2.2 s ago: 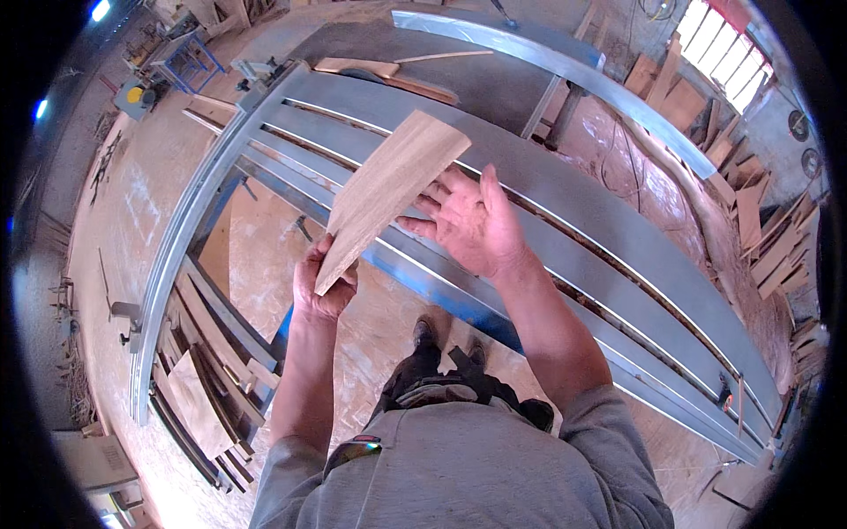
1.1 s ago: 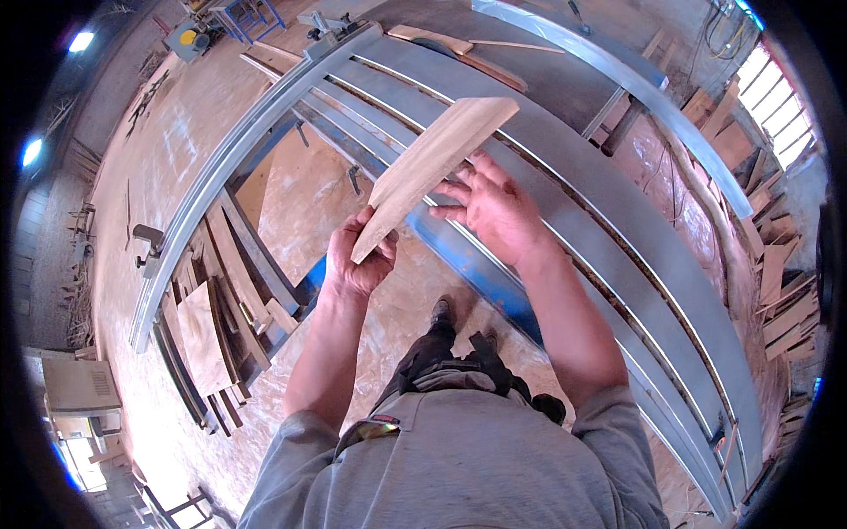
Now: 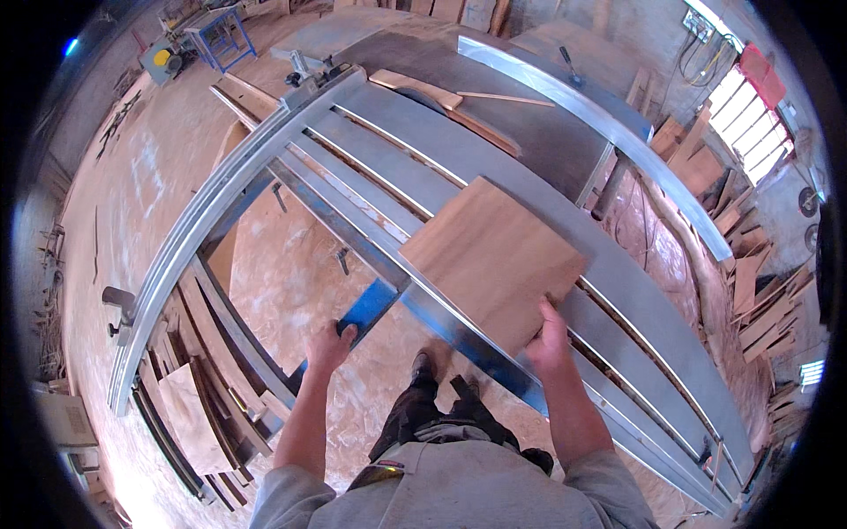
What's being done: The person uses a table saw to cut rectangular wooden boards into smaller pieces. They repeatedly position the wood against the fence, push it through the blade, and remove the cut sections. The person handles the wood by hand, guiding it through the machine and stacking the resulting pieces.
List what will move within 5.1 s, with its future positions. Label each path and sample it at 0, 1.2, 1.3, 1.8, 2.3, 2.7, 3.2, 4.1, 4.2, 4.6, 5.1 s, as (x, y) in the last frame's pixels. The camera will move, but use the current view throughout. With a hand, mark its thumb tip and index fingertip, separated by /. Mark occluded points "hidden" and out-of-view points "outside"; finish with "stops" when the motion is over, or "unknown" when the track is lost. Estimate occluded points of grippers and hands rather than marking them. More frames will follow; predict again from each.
rectangular wooden board: (495, 262) (471, 204) (458, 187) (409, 139) (391, 125) (385, 120) stops
sliding saw table with crosscut fence: (457, 230) (433, 211) (424, 205) (378, 150) (373, 156) (368, 156) (374, 160) stops
left hand: (353, 328)/(339, 329) (351, 335)/(336, 337) (352, 338)/(336, 340) (244, 163)/(232, 153) (259, 161)/(237, 150) (260, 160)/(237, 150) (256, 161)/(236, 152) (256, 162)/(234, 152) (258, 160)/(235, 150) (256, 150)/(242, 147) (258, 140)/(246, 147)
right hand: (541, 297)/(533, 290) (527, 239)/(520, 230) (510, 215)/(506, 208) (452, 156)/(450, 152) (427, 136)/(427, 137) (417, 129)/(418, 134) (414, 138)/(420, 158) (370, 159)/(381, 138) (371, 157)/(383, 137) (400, 123)/(403, 124) (380, 136)/(384, 130)

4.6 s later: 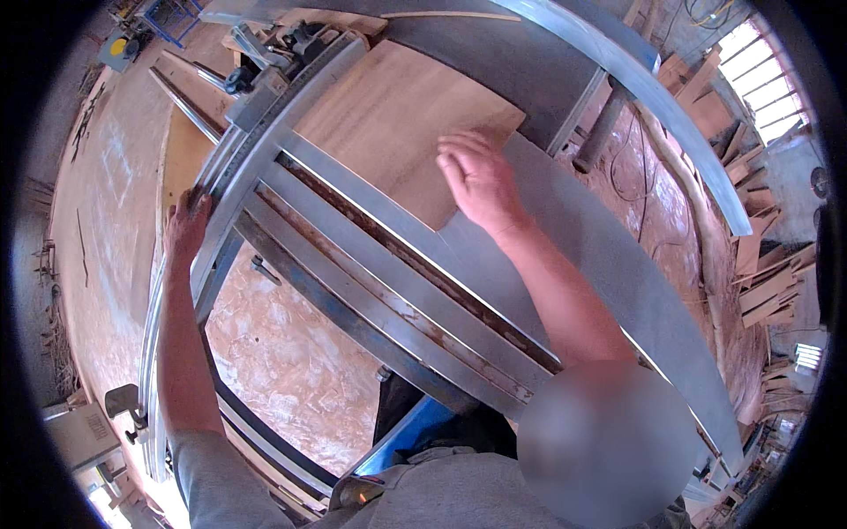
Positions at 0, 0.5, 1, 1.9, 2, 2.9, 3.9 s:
left hand: (210, 199)/(190, 191) (208, 182)/(196, 190) (207, 182)/(194, 192) stops
right hand: (444, 153)/(446, 148) (406, 166)/(409, 152) (403, 162)/(406, 153) (399, 161)/(401, 150) (397, 160)/(401, 150) (393, 153)/(395, 145) (392, 148)/(394, 139)

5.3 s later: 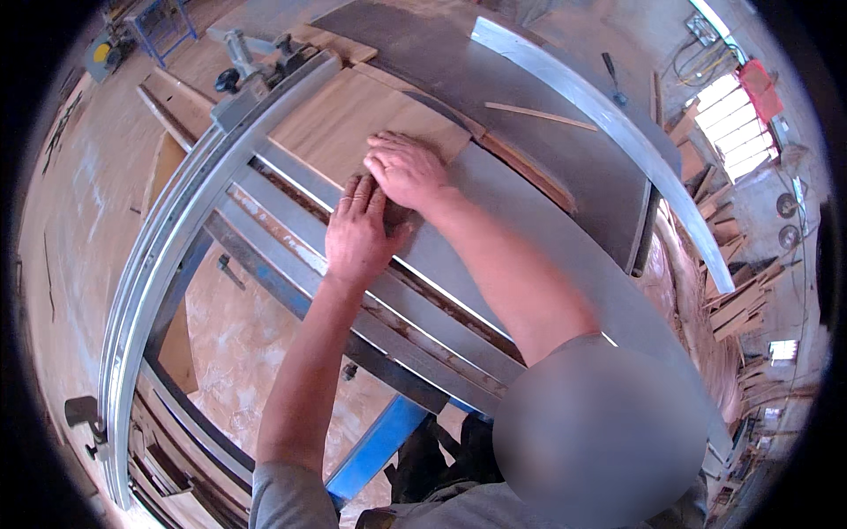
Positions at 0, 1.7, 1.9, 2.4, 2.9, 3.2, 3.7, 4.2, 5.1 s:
rectangular wooden board: (367, 139) (329, 260) (381, 290) (492, 302) (506, 292) (506, 263) (503, 274) (502, 276) (484, 184)
sliding saw table with crosscut fence: (390, 258) (422, 294) (422, 294) (457, 302) (427, 284) (402, 274) (402, 274) (402, 274) (382, 290)
metal flip stop: (241, 56) (241, 56) (241, 56) (241, 56) (241, 56) (241, 56) (252, 59) (253, 59) (301, 80)
left hand: (403, 223)/(387, 181) (315, 319)/(318, 300) (351, 351)/(360, 335) (353, 419)/(349, 426) (362, 432)/(353, 438) (306, 369)/(308, 364) (237, 24)/(237, 41) (245, 27)/(243, 41) (197, 188)/(174, 192)
right hand: (370, 159)/(374, 149) (452, 296)/(451, 267) (454, 330)/(442, 309) (546, 324)/(532, 310) (569, 318)/(553, 300) (583, 288)/(567, 278) (583, 310)/(575, 306) (587, 314)/(576, 311) (561, 226)/(543, 219)

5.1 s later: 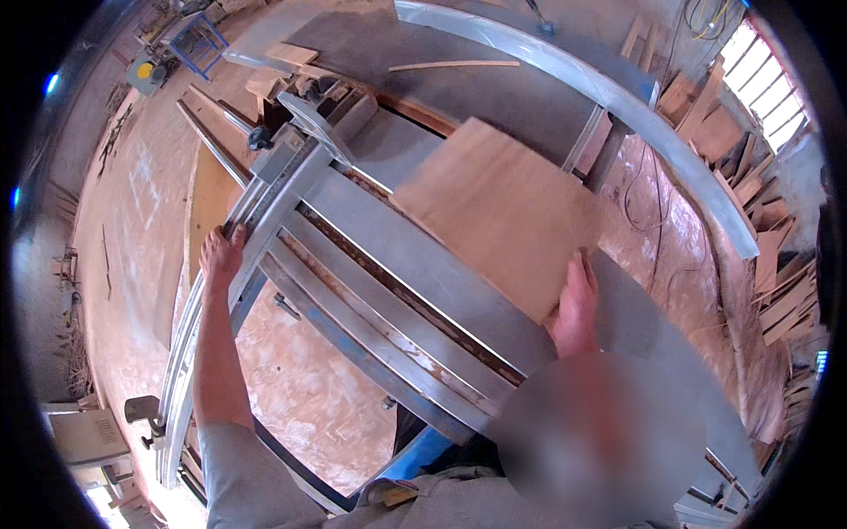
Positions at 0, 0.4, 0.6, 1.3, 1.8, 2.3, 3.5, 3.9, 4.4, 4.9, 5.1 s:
rectangular wooden board: (499, 214) (452, 162) (445, 159) (442, 158) (428, 158) (430, 160) (446, 158) stops
sliding saw table with crosscut fence: (423, 299) (412, 304) (408, 305) (405, 309) (396, 313) (393, 319) (379, 328) (374, 333) (375, 333) (388, 325) (398, 322)
right hand: (576, 252)/(563, 240) (497, 183)/(493, 186) (486, 184)/(481, 192) (493, 168)/(520, 187) (492, 136)/(496, 133) (485, 140)/(498, 131) (416, 205)/(421, 198) (414, 211)/(417, 197) (416, 211)/(415, 201) stops

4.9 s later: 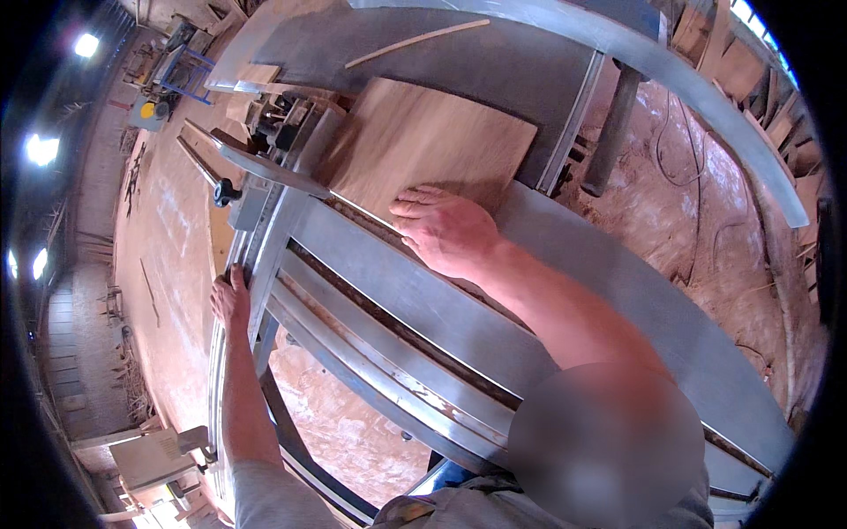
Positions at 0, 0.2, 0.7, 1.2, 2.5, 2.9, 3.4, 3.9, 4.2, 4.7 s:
sliding saw table with crosscut fence: (417, 333) (425, 331) (431, 327) (431, 326) (434, 321) stops

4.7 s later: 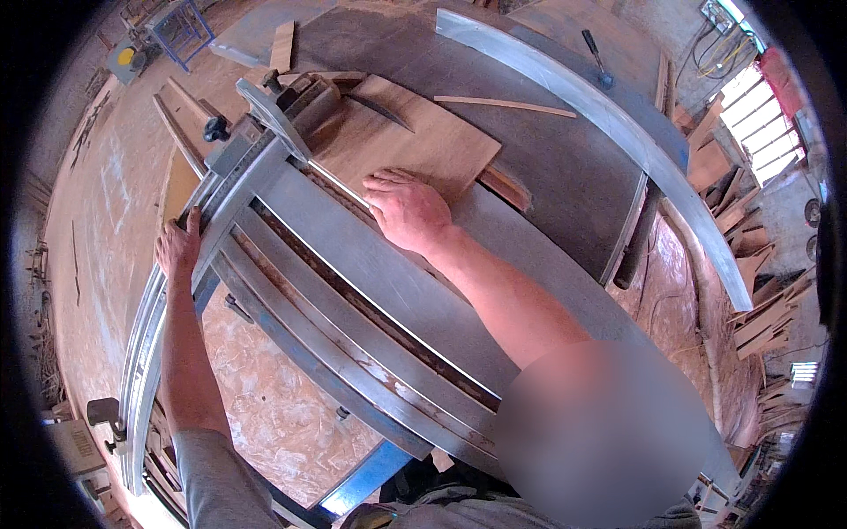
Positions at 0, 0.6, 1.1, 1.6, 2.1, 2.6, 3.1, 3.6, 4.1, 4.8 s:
rectangular wooden board: (396, 148) (397, 151) (395, 153) (384, 163) (384, 161) (382, 158) (379, 157) (374, 165) (368, 200) (410, 331)
sliding saw table with crosscut fence: (379, 305) (382, 302) (381, 300) (381, 301) (378, 289) (378, 289) (376, 291) (389, 283) (409, 286) (409, 286)
metal flip stop: (273, 118) (273, 118) (273, 118) (273, 118) (273, 118) (268, 98) (231, 93) stops
left hand: (196, 210)/(174, 225) (195, 210)/(173, 222) (194, 209)/(172, 221) (195, 209)/(174, 223) (249, 193)/(232, 187) (300, 102)/(291, 130) (211, 198)/(194, 188) (197, 228)/(170, 223) (272, 221)/(263, 198) (294, 314)/(298, 293)
right hand: (373, 205)/(370, 195) (372, 204)/(368, 194) (369, 205)/(368, 194) (373, 201)/(369, 191) (379, 199)/(379, 195) (381, 199)/(381, 193) (374, 206)/(375, 195) (382, 217)/(373, 198) (416, 269)/(432, 245) (498, 354)/(492, 329)

